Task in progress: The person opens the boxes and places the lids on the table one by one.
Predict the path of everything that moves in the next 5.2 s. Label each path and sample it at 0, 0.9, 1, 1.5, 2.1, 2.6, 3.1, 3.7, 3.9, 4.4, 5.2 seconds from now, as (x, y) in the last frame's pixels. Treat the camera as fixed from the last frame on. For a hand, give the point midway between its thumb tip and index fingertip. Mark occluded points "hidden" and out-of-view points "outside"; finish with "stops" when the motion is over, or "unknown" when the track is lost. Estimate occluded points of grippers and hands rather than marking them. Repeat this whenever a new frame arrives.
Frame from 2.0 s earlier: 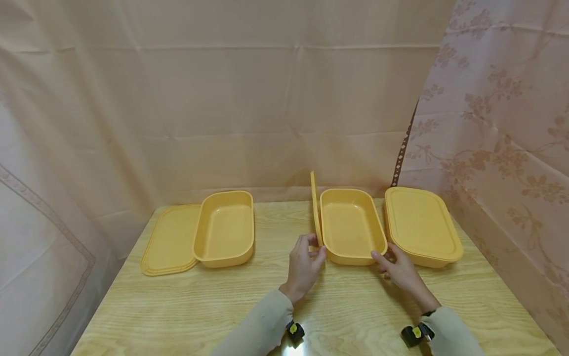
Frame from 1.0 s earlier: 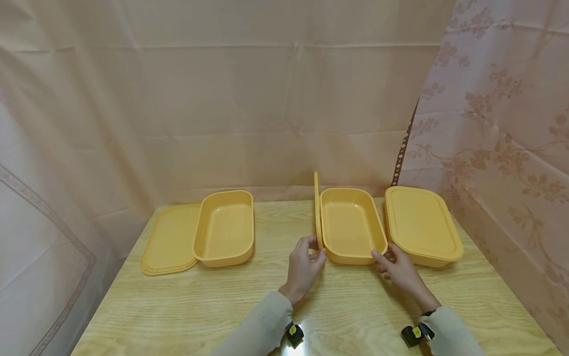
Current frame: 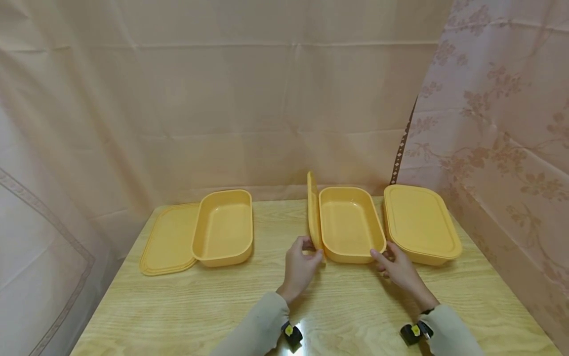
yellow plastic lid: (314, 213) (312, 217) (311, 217) (308, 219) (303, 222) (301, 223) (301, 225) (300, 227) stops
left hand: (320, 247) (314, 247) (314, 248) (314, 250) (306, 258) (305, 258) (303, 259) (298, 262) (297, 263) stops

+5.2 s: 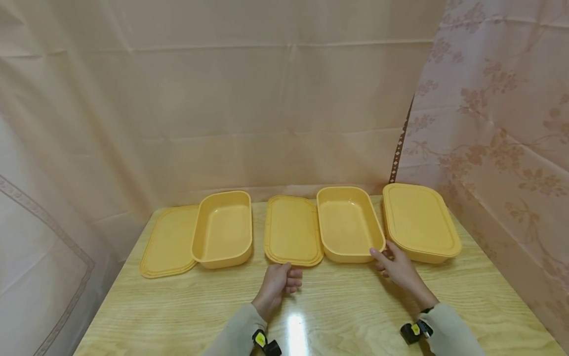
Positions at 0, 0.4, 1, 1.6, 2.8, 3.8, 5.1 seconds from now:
yellow plastic lid: (293, 230) (269, 235) stops
yellow plastic box: (349, 224) (349, 224) (349, 224) (349, 225) (340, 223) (328, 224) (325, 225)
left hand: (295, 268) (302, 270) (304, 262) (314, 255) (318, 241) (306, 241) (302, 241)
right hand: (373, 245) (373, 244) (373, 245) (374, 243) (366, 241) (355, 241) (351, 242)

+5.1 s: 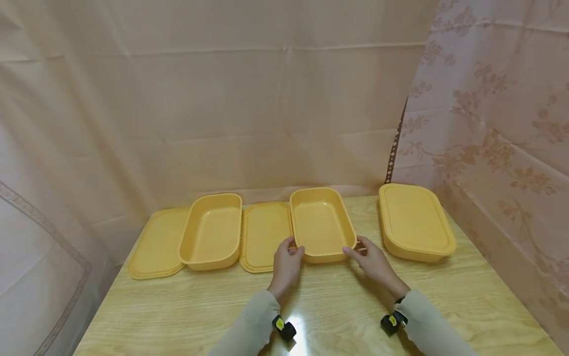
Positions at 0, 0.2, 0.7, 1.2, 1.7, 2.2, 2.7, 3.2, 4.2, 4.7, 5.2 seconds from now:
left hand: (299, 242) (299, 241) (298, 237) (307, 228) (324, 223) (341, 225) (356, 232) (370, 237) (384, 245) stops
right hand: (348, 242) (351, 241) (354, 238) (359, 231) (366, 223) (380, 220) (394, 219) (402, 221) (421, 224) (435, 231) (444, 239)

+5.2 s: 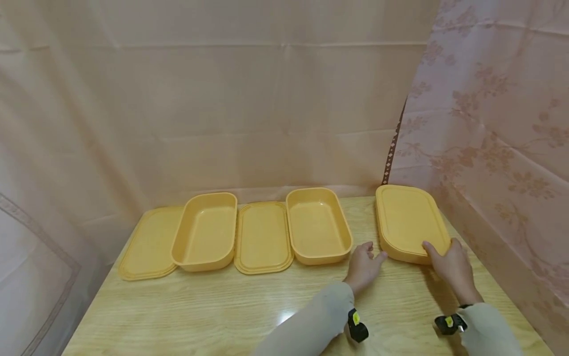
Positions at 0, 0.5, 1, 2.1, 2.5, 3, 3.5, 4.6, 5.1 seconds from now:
yellow plastic lid: (412, 221) (413, 221) (410, 221) (404, 223) (402, 222) (397, 221) (391, 222) (382, 224) (382, 224)
yellow plastic box: (410, 235) (411, 236) (409, 236) (403, 237) (401, 236) (396, 235) (390, 236) (382, 238) (382, 238)
left hand: (381, 248) (385, 245) (386, 244) (383, 245) (381, 246) (380, 249) (376, 251) (370, 255) (369, 256)
right hand: (440, 241) (446, 242) (443, 243) (439, 244) (439, 242) (433, 242) (427, 241) (417, 241) (417, 241)

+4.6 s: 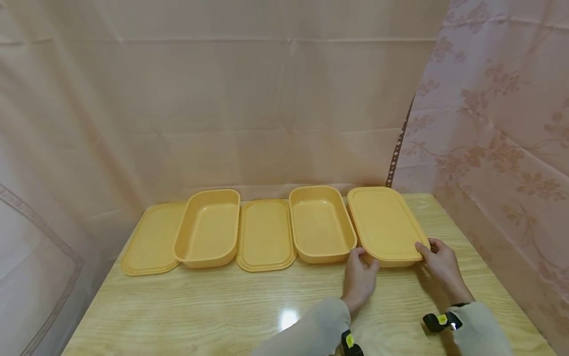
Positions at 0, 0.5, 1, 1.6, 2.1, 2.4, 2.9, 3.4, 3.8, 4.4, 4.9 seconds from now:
right hand: (421, 241) (421, 241) (421, 241) (421, 237) (418, 233) (411, 235) (399, 241) (388, 254) (388, 258) stops

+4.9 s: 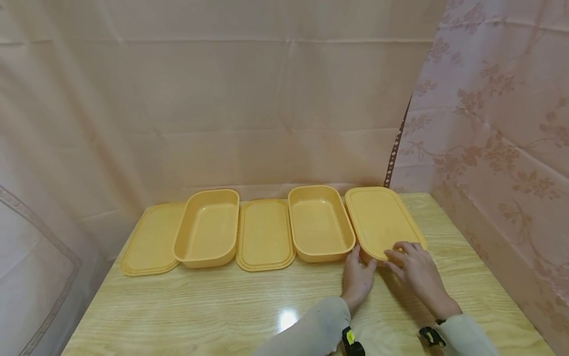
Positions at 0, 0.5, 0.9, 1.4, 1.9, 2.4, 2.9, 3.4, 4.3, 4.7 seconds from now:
yellow plastic lid: (385, 223) (385, 224) (386, 223) (385, 221) (386, 220) (388, 216) (390, 214) (398, 204) (411, 206) (421, 205)
right hand: (386, 260) (383, 258) (389, 258) (390, 256) (392, 253) (398, 251) (403, 248) (422, 241) (435, 237) (448, 236)

